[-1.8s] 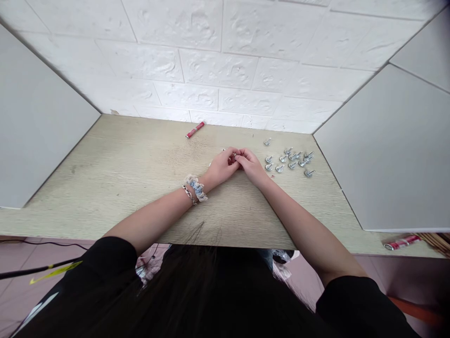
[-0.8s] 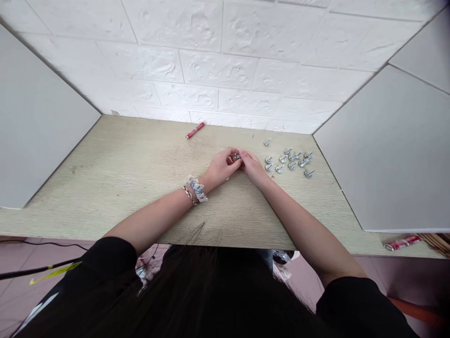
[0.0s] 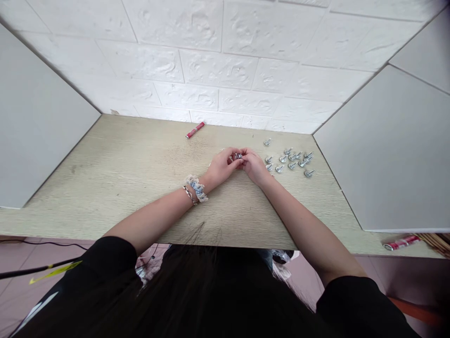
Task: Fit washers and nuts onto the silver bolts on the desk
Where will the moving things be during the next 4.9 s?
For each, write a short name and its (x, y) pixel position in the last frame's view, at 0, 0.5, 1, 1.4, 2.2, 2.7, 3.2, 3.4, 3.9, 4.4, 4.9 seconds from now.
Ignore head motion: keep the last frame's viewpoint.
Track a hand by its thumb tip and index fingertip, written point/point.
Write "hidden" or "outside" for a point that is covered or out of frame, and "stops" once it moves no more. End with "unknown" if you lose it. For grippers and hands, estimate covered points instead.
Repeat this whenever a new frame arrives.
right hand: (241, 158)/(240, 155) (242, 147)/(235, 156) (240, 149)/(235, 155) (239, 150)/(236, 155) (243, 158)/(244, 154) (242, 147)/(234, 158) (240, 158)/(242, 154) (240, 147)/(239, 154) (239, 148)/(233, 155) (241, 146)/(240, 154) (241, 158)/(240, 155)

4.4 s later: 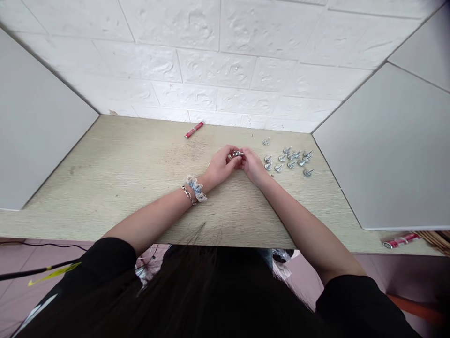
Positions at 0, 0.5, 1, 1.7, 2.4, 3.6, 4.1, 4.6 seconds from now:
right hand: (240, 145)/(239, 153) (240, 157)/(240, 155) (240, 146)/(235, 154) (243, 163)/(240, 155) (240, 160)/(236, 156) (237, 148)/(233, 157) (236, 152)/(236, 156) (239, 157)/(239, 154)

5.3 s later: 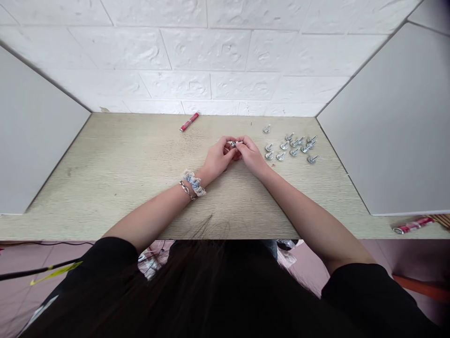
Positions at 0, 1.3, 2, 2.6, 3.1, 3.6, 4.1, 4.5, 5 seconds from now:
left hand: (236, 150)/(236, 142) (238, 150)/(238, 145) (237, 151)/(239, 145) (237, 150)/(238, 144) (236, 149)/(240, 141) (235, 149)/(241, 141) (236, 150)/(241, 142) (240, 153)/(241, 148) (239, 154)/(239, 153)

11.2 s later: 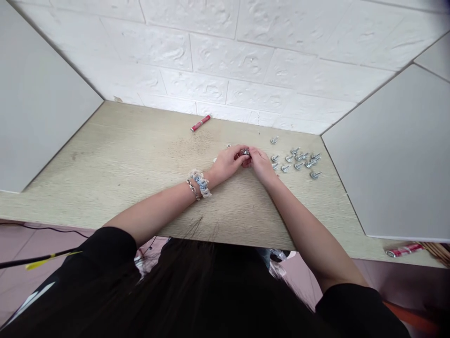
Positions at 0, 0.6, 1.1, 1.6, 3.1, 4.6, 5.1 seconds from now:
right hand: (247, 143)/(243, 155) (249, 143)/(247, 151) (247, 141)/(245, 156) (250, 138)/(245, 152) (250, 139)/(242, 154) (247, 143)/(244, 151) (255, 134)/(245, 152)

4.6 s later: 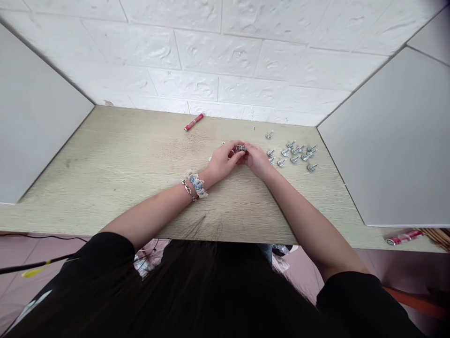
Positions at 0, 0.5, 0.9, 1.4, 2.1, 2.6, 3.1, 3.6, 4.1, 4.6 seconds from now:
right hand: (240, 140)/(239, 148) (248, 130)/(239, 149) (241, 141)/(240, 152) (246, 135)/(239, 149) (242, 150)/(244, 146) (246, 134)/(241, 150) (242, 150)/(244, 145) (246, 133)/(241, 153) (246, 132)/(241, 147) (239, 141)/(240, 148)

